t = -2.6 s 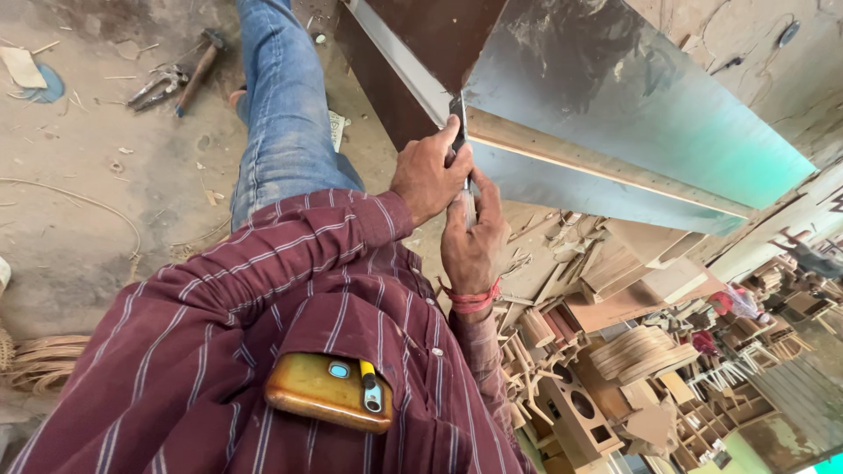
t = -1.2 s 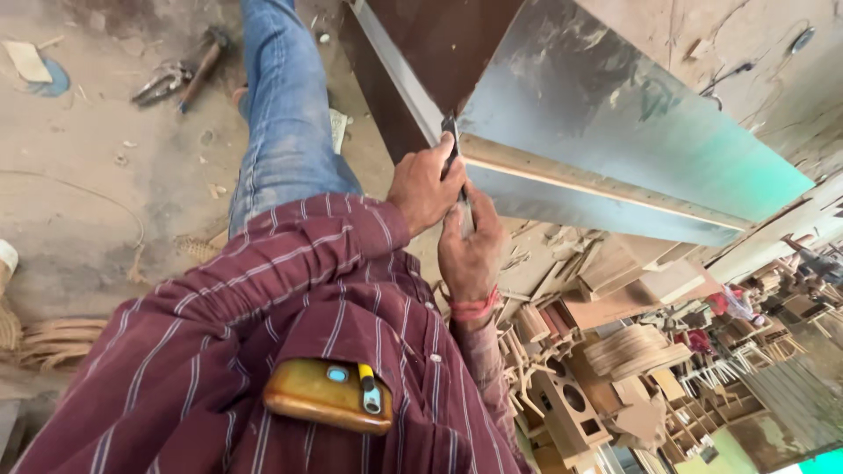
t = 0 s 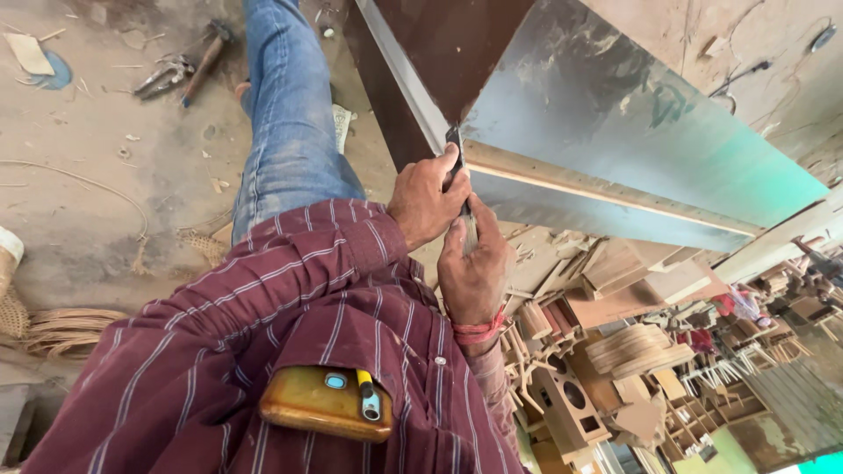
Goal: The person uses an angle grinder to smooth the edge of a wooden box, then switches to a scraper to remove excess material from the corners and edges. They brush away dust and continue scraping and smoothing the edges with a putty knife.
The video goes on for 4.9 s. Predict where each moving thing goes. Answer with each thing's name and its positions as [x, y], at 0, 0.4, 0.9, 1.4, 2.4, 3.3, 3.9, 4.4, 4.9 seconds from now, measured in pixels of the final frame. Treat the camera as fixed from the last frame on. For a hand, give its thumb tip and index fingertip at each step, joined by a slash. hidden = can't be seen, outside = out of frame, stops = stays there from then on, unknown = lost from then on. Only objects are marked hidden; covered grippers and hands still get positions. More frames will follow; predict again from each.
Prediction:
chisel with white handle: [462, 198] [452, 176] [456, 176] [449, 157] [445, 167] [522, 214] [547, 239] [530, 238] [469, 230]
left hand: [468, 171]/[457, 148] [456, 144]/[446, 142] [458, 148]/[446, 124] [454, 129]/[446, 108] [450, 134]/[442, 112] [364, 89]/[388, 80] [386, 139]/[438, 111] [396, 141]/[406, 89] [393, 153]/[399, 105]
right hand: [458, 221]/[470, 194] [446, 194]/[457, 167] [448, 195]/[460, 167] [440, 166]/[456, 141] [443, 181]/[453, 160] [515, 254]/[532, 234] [532, 279]/[546, 262] [517, 277]/[531, 260] [469, 265]/[478, 249]

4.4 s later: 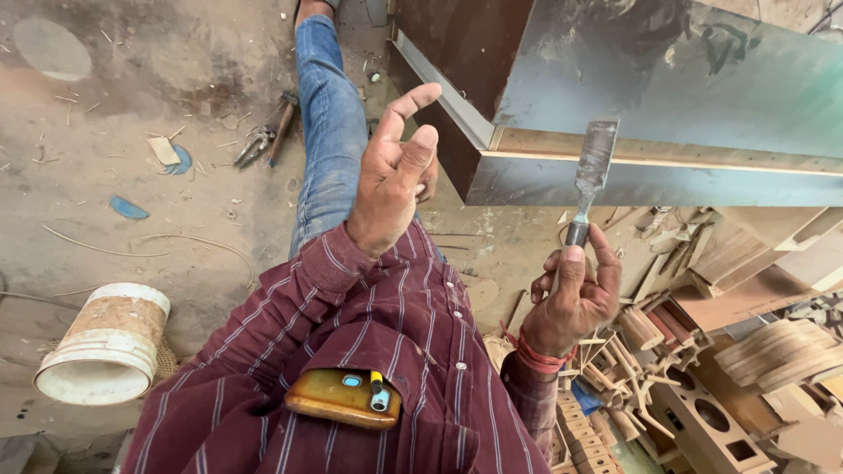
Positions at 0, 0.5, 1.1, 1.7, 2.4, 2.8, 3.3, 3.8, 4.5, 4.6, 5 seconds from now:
chisel with white handle: [584, 207] [523, 215] [513, 200] [525, 195] [523, 188] [526, 192] [528, 189] [512, 185] [504, 184] [511, 187] [520, 187]
left hand: [428, 132]/[433, 89] [436, 154]/[434, 110] [532, 242]/[577, 203] [565, 240]/[584, 163] [574, 229]/[597, 187] [576, 223]/[591, 186] [586, 221]/[600, 187] [568, 207]/[584, 185] [549, 204]/[561, 182] [560, 218]/[570, 186] [576, 240]/[596, 191]
right hand: [577, 247]/[590, 230] [528, 248]/[535, 232] [526, 226]/[544, 216] [537, 219]/[562, 209] [543, 216]/[564, 199] [711, 210]/[774, 155] [684, 142]/[665, 99] [571, 97]/[563, 82] [568, 111]/[560, 99] [597, 114]/[583, 107] [671, 151]/[653, 128]

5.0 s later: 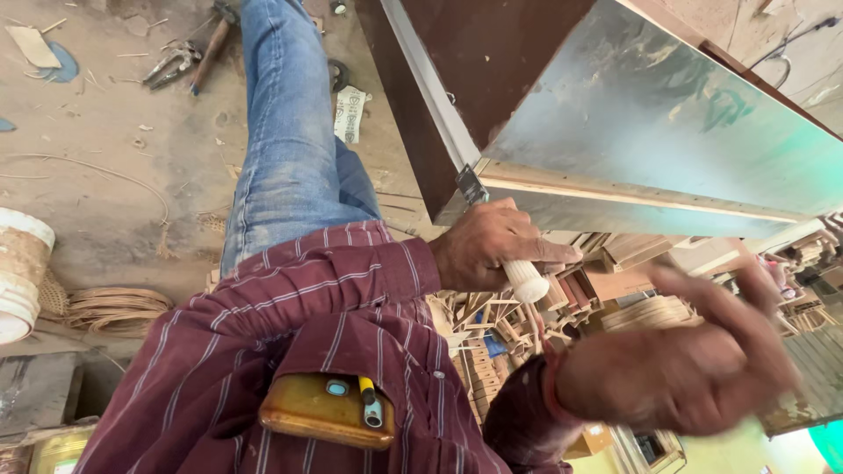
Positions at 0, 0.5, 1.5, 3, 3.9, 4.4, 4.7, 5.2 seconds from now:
chisel with white handle: [499, 233] [490, 222] [472, 213] [501, 292] [500, 278] [502, 276] [498, 272] [495, 265]
left hand: [545, 302]/[576, 260] [526, 276]/[551, 247] [494, 249]/[519, 245] [470, 220]/[485, 185] [460, 215]/[466, 172] [424, 180]/[422, 136] [418, 182]/[430, 131] [417, 183]/[424, 134]
right hand: [714, 378]/[685, 306] [638, 262]/[611, 230] [554, 223]/[549, 214] [459, 327]/[455, 300] [458, 318]/[453, 291] [457, 319]/[451, 288] [456, 318]/[450, 285] [456, 312]/[448, 280]

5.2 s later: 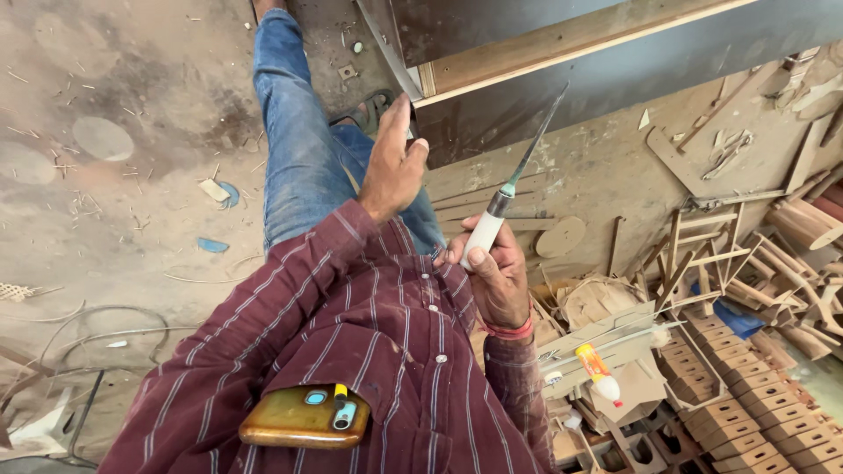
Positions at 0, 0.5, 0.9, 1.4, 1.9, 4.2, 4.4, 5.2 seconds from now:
chisel with white handle: [511, 184] [516, 186] [517, 194] [504, 192] [497, 194] [520, 218] [506, 217] [473, 167]
left hand: [417, 144]/[401, 94] [375, 82]/[370, 50] [382, 90]/[381, 46] [379, 94]/[380, 56] [373, 79]/[358, 37] unknown
right hand: [478, 252]/[467, 223] [481, 255]/[473, 226] [481, 262]/[475, 232] [470, 260]/[464, 231] [466, 263]/[458, 234] [484, 278]/[482, 241] [470, 278]/[479, 250] [477, 212]/[491, 181]

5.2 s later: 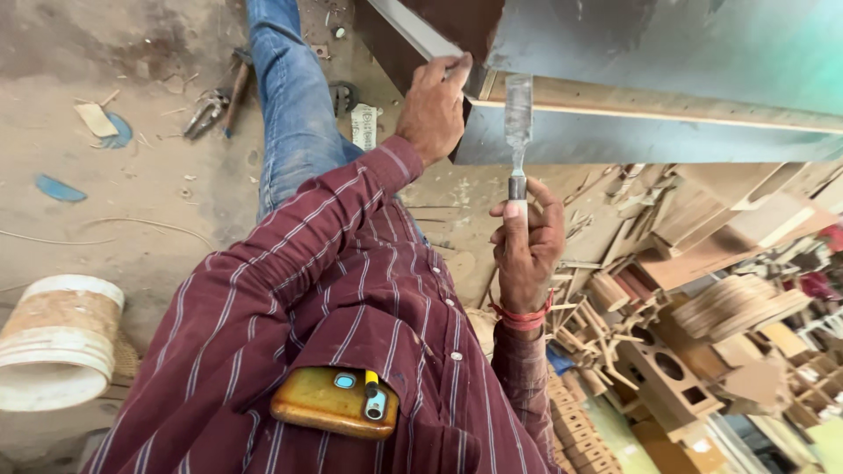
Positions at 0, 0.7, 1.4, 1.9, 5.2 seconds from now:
chisel with white handle: [518, 169] [483, 165] [476, 241] [500, 264] [423, 72]
left hand: [457, 96]/[468, 54] [477, 129]/[470, 143] [486, 227]/[469, 219] [455, 152]/[470, 134] unknown
right hand: [514, 207]/[525, 185] [479, 203]/[494, 171] [457, 248]/[453, 249] [488, 262]/[485, 261] [408, 74]/[412, 79]

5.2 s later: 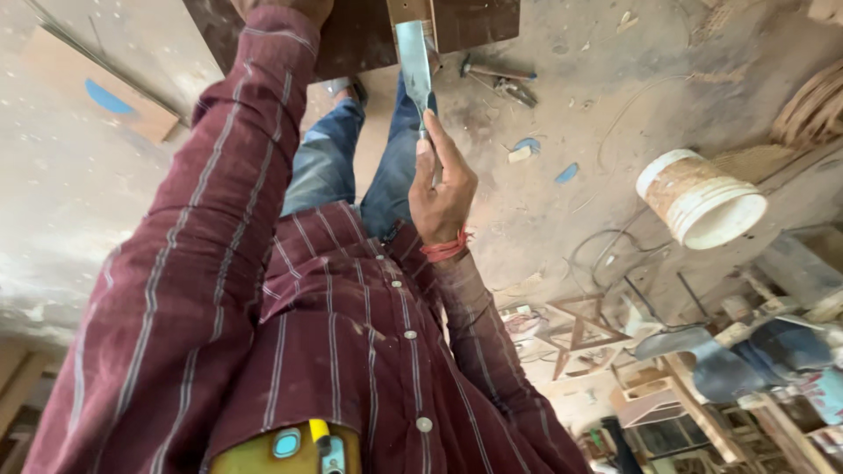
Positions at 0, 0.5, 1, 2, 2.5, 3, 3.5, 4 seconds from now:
chisel with white handle: [421, 116] [426, 56] outside [421, 1] [419, 18] outside outside outside
right hand: [424, 148]/[430, 120] [432, 113]/[435, 79] outside [427, 1]/outside [422, 40]/[425, 2] outside outside outside

